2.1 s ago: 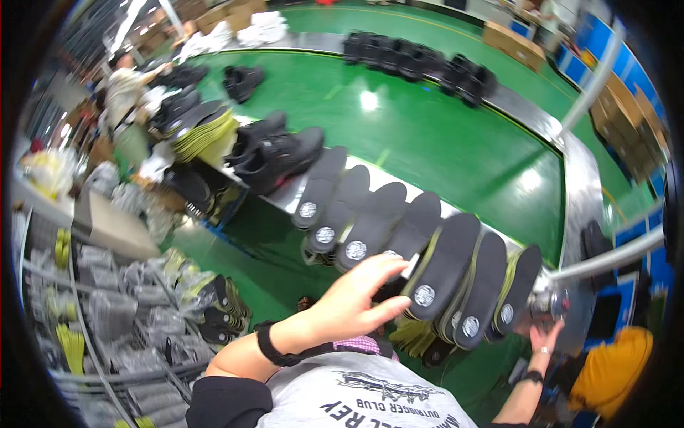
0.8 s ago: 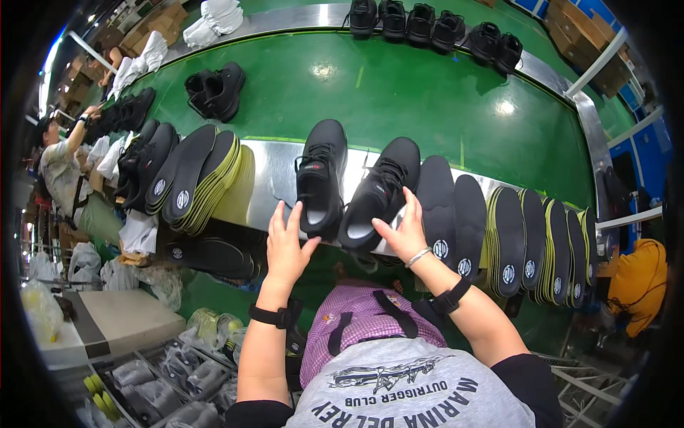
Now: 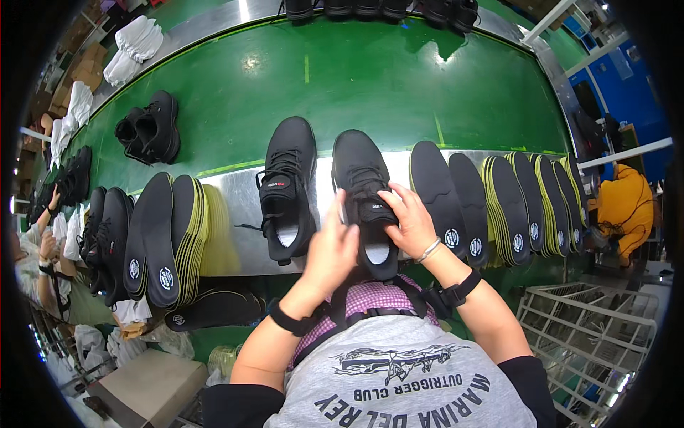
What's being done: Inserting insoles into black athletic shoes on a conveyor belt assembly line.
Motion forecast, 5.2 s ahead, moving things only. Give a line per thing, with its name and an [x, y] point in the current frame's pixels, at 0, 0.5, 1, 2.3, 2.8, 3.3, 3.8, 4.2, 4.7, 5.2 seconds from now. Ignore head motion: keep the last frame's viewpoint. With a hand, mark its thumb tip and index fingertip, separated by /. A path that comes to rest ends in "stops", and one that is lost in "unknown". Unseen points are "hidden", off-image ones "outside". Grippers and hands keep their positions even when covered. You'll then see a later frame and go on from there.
black athletic shoe: [363, 198] [366, 203] [370, 207] [368, 208] [368, 205] [366, 193] [367, 199] [356, 182] [366, 178] [361, 171]
black and yellow insole: [528, 198] [528, 198] [528, 198] [526, 191] [507, 184] [431, 269] [405, 230] [397, 205] hidden hidden
left hand: [355, 231]/[338, 198] [362, 199]/[357, 176] [368, 204]/[360, 175] [363, 210]/[361, 193] [378, 196]/[371, 187] [388, 190]/[377, 182] [390, 191]/[381, 188] [389, 187]/[382, 179] [407, 180]/[396, 177] [408, 174]/[396, 170]
right hand: [392, 224]/[383, 190] [376, 203]/[377, 186] [374, 185]/[374, 192] [518, 204]/[530, 201] [511, 214]/[514, 185] [429, 270]/[437, 279] [408, 266]/[421, 237] [398, 232]/[403, 230] [394, 212]/[376, 194] [421, 232]/[400, 203]

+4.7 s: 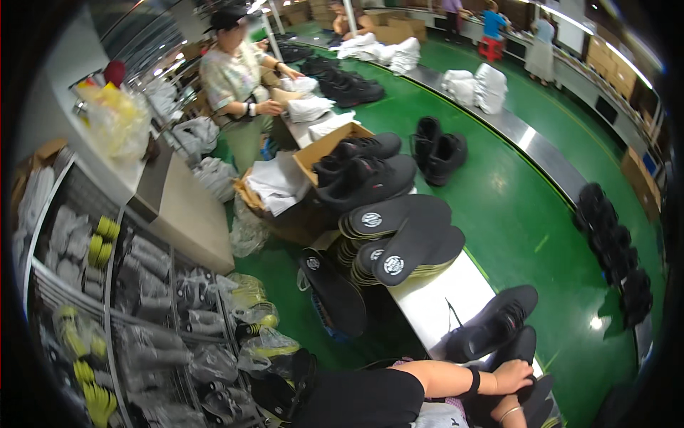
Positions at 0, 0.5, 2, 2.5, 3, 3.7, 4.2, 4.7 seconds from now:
black athletic shoe: [513, 358] [515, 352] [538, 365] stops
black athletic shoe: [492, 324] [492, 324] [497, 320] [484, 324] [489, 328] [481, 340] stops
black and yellow insole: hidden hidden outside outside [539, 399] [508, 341] stops
left hand: [528, 384]/[525, 376] [531, 381]/[529, 372] [466, 369]/[476, 352] [467, 345]/[476, 308] [488, 340]/[514, 315] [499, 334]/[509, 317] stops
right hand: [493, 390]/[497, 370] [492, 416]/[503, 390] outside outside [524, 416]/[545, 403] [503, 338]/[521, 327] stops

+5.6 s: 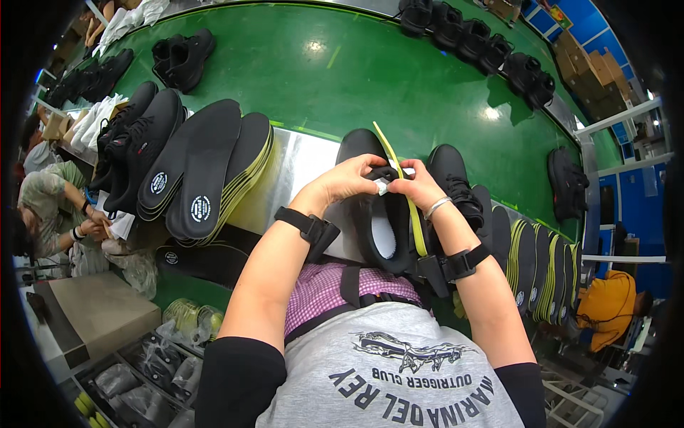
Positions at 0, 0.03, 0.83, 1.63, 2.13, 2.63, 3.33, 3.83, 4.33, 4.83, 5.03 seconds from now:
black athletic shoe: [455, 187] [455, 187] [455, 187] [455, 187] [455, 187] [455, 187] [432, 163] [383, 77] stops
black athletic shoe: [376, 203] [377, 203] [369, 194] [371, 189] [371, 192] [374, 193] [378, 163] [335, 60] stops
black athletic shoe: [142, 150] [142, 150] [142, 150] [142, 150] [142, 150] [142, 150] [142, 150] [142, 150] [158, 140] [66, 133] [167, 142]
black athletic shoe: [122, 128] [122, 128] [122, 128] [122, 128] [122, 128] [122, 128] [122, 128] [122, 128] [128, 123] hidden [88, 103]
black and yellow insole: [404, 187] [405, 187] [406, 215] [396, 208] [399, 203] [394, 224] hidden hidden hidden hidden hidden
left hand: [379, 190]/[386, 163] [380, 190]/[386, 163] [397, 183]/[395, 173] [386, 179]/[383, 169] [385, 180]/[384, 168] [383, 179]/[381, 166] [232, 201]/[196, 165] [192, 194]/[174, 159] [128, 172]/[120, 160] [71, 191]/[65, 190] [146, 303]/[131, 283]
right hand: [390, 186]/[400, 166] [390, 186]/[401, 166] [400, 229]/[410, 227] [397, 229]/[397, 224] [401, 234]/[400, 227] [397, 256]/[395, 238] [424, 178]/[430, 179] [376, 189]/[378, 175] [378, 236]/[378, 204] [372, 233]/[374, 204] [380, 229]/[380, 207]

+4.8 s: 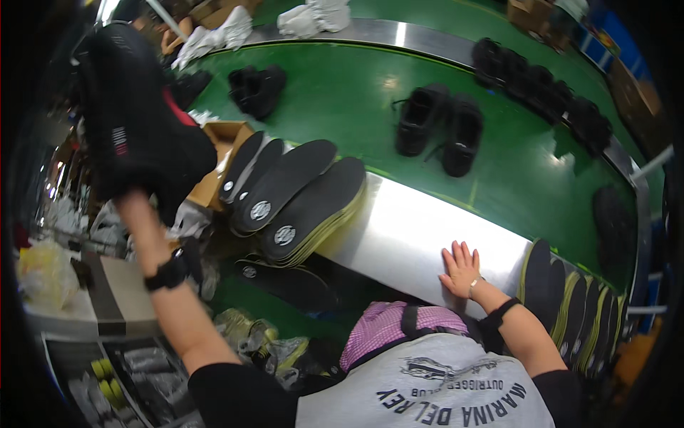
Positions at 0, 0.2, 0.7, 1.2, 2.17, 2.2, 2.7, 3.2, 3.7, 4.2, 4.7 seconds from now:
black athletic shoe: [160, 134] [272, 169] [473, 257] [477, 268] [481, 275] [481, 275] [484, 275] [480, 271] [488, 275] [490, 273] [493, 264]
black athletic shoe: [118, 107] [197, 116] [446, 225] [449, 224] [441, 224] stops
black and yellow insole: hidden hidden hidden [583, 323] [583, 323] [583, 323] [583, 323] [583, 323] [585, 320] [533, 329] [498, 329]
left hand: [161, 187]/[153, 184] [227, 303]/[216, 283] [457, 270]/[443, 257] [451, 278]/[455, 259] [489, 266]/[493, 240] [488, 266]/[493, 240] [489, 265]/[497, 242] [488, 262]/[488, 250] [498, 268]/[497, 256] [505, 267]/[503, 256] [506, 267]/[506, 258]
right hand: [442, 277]/[448, 251] [451, 274]/[453, 255] [464, 297]/[490, 265] [484, 283]/[497, 257] [502, 256]/[495, 252] [502, 256]/[494, 252] [504, 256]/[498, 252] [577, 304]/[583, 301] [576, 326]/[586, 328] [534, 341]/[533, 338] [491, 324]/[493, 329]

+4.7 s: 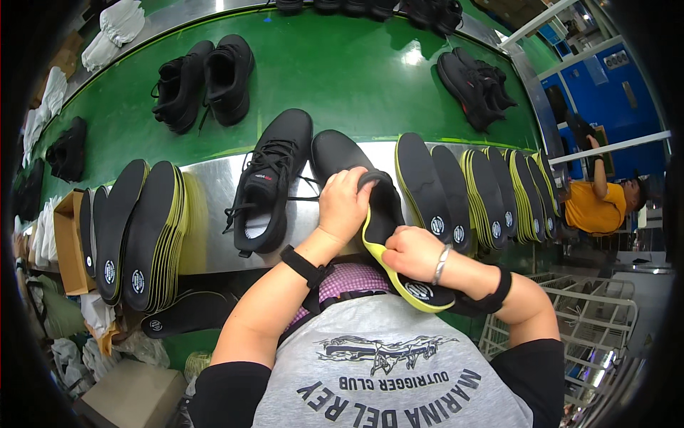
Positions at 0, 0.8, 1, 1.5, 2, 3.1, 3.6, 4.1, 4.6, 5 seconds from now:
black athletic shoe: [356, 187] [350, 184] [349, 183] [351, 189] [352, 182] [350, 183] [356, 191] [345, 177] [363, 168] [367, 172]
black athletic shoe: [271, 180] [271, 180] [271, 180] [271, 180] [271, 180] [271, 180] [271, 180] [271, 180] [273, 182] [285, 190]
black and yellow insole: [398, 255] [387, 225] [382, 219] [387, 224] [385, 222] hidden [383, 227] hidden hidden hidden
left hand: [370, 184]/[364, 174] [373, 188]/[367, 178] [371, 186]/[364, 176] [372, 187]/[367, 178] [369, 181]/[362, 172] [372, 186]/[366, 176] [371, 187]/[366, 178] [369, 190]/[363, 176] [263, 228]/[243, 203] [230, 213]/[228, 199]
right hand: [386, 255]/[394, 255] [383, 232]/[386, 230] [379, 232]/[384, 225] [394, 248]/[402, 245] [375, 220]/[380, 220] [381, 226]/[380, 223] [393, 269]/[392, 247] [355, 231]/[355, 210] [349, 218]/[362, 208] [298, 220]/[303, 215]

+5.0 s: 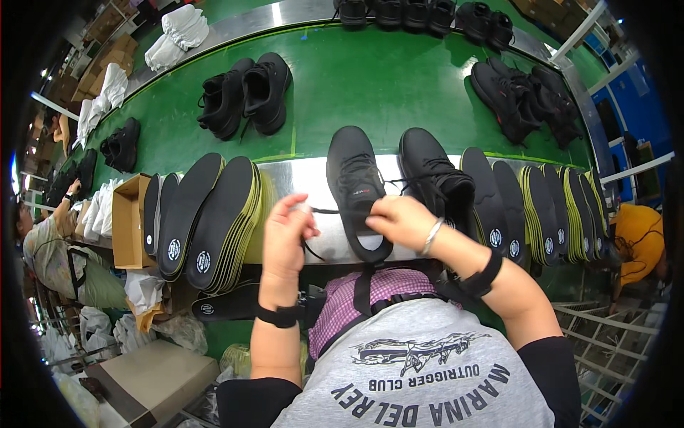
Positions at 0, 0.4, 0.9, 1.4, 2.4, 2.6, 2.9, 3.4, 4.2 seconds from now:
black and yellow insole: [542, 214] [542, 214] [542, 214] [542, 214] [542, 214] [538, 201] [552, 196] [418, 218] [410, 213]
left hand: [307, 208]/[306, 195] [370, 215]/[350, 175] [360, 181]/[350, 155] [362, 186]/[359, 159] [357, 184]/[350, 170] [361, 185]/[353, 170] [373, 182]/[364, 169] [376, 176]/[365, 169] [377, 169]/[365, 164]
right hand: [370, 220]/[374, 217] [377, 211]/[370, 156] [372, 174]/[372, 176] [368, 174]/[371, 176] [472, 160]/[472, 140] [527, 204]/[540, 197] [540, 212]/[553, 207] [447, 246]/[453, 239] [412, 223]/[420, 222]

